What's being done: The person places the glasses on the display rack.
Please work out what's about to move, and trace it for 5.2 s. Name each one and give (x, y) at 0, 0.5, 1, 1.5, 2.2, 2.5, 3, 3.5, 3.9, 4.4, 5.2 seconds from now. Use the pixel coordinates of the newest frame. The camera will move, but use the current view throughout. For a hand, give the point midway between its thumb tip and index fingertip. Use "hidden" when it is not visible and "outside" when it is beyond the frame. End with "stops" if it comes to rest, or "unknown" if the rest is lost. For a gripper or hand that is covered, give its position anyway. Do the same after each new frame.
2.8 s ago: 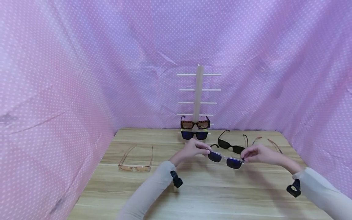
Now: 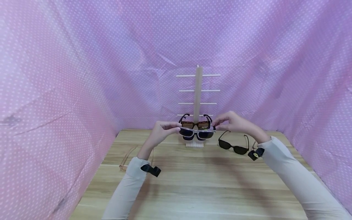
silver-framed sunglasses with blue lenses: (196, 133) (195, 126) (196, 123) (195, 121) (195, 119) stops
left hand: (179, 128) (179, 122) (180, 119) (179, 118) (179, 116) (179, 115) (179, 114) (180, 114) (180, 113) (179, 113) (179, 117)
right hand: (214, 128) (212, 122) (211, 119) (210, 118) (209, 117) (209, 116) (209, 116) (209, 115) (209, 114) (209, 115) (212, 118)

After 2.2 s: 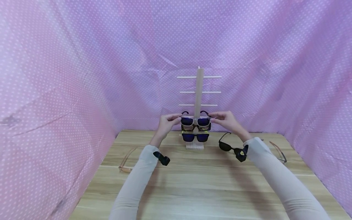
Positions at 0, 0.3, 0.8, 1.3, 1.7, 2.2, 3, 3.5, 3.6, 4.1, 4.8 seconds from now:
left hand: (180, 117) (180, 117) (180, 115) (180, 115) (180, 114) (180, 114) (180, 118) (189, 125) (193, 128) (207, 138) (216, 143)
right hand: (209, 118) (210, 118) (209, 117) (210, 116) (210, 116) (210, 116) (212, 119) (222, 127) (224, 129) (238, 134) (246, 140)

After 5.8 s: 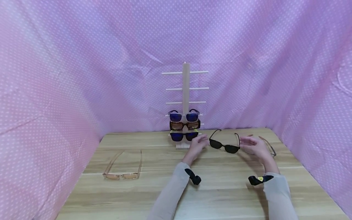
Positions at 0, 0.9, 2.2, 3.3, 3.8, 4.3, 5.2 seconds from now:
black sunglasses: (224, 145) (223, 146) (221, 147) (224, 145) (227, 142) (228, 138) (219, 131)
left hand: (207, 139) (210, 143) (208, 145) (209, 143) (211, 139) (211, 135) (200, 129)
right hand: (241, 143) (237, 146) (234, 148) (240, 145) (243, 142) (245, 137) (239, 128)

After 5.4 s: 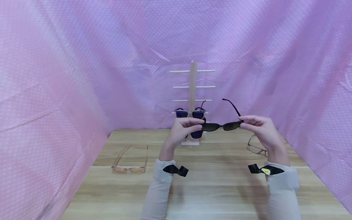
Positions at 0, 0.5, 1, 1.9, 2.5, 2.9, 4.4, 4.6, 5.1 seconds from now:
black sunglasses: (221, 126) (208, 121) (194, 118) (191, 111) (192, 106) stops
left hand: (202, 125) (187, 121) (174, 116) (172, 109) (174, 104) stops
right hand: (240, 123) (227, 117) (213, 116) (208, 106) (208, 102) stops

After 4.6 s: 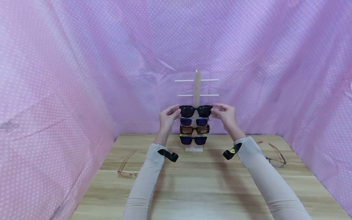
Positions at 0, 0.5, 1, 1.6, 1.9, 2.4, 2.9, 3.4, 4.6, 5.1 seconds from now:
clear-lens eyeglasses with orange temple tips: (268, 159) (268, 159) (268, 159) (268, 159) (268, 159) (268, 159) (268, 159) (268, 159) (261, 157) (253, 158)
left hand: (179, 108) (179, 108) (179, 108) (177, 112) (180, 119) (193, 130) (209, 140) (218, 148) (233, 152) (241, 155)
right hand: (212, 107) (212, 108) (212, 109) (214, 110) (218, 115) (234, 126) (251, 135) (266, 142) (274, 154) (268, 156)

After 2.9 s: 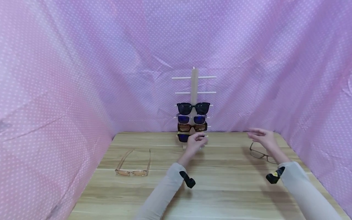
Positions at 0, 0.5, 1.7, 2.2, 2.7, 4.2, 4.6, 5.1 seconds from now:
clear-lens eyeglasses with orange temple tips: (265, 156) (265, 156) (259, 155) (251, 155) (248, 156) (239, 140) (238, 133) (238, 126)
left hand: (207, 138) (216, 146) (231, 150) (239, 153) (237, 153) (225, 140) (223, 134) (221, 127)
right hand: (249, 133) (265, 140) (272, 152) (266, 154) (263, 158) (255, 140) (256, 133) (259, 123)

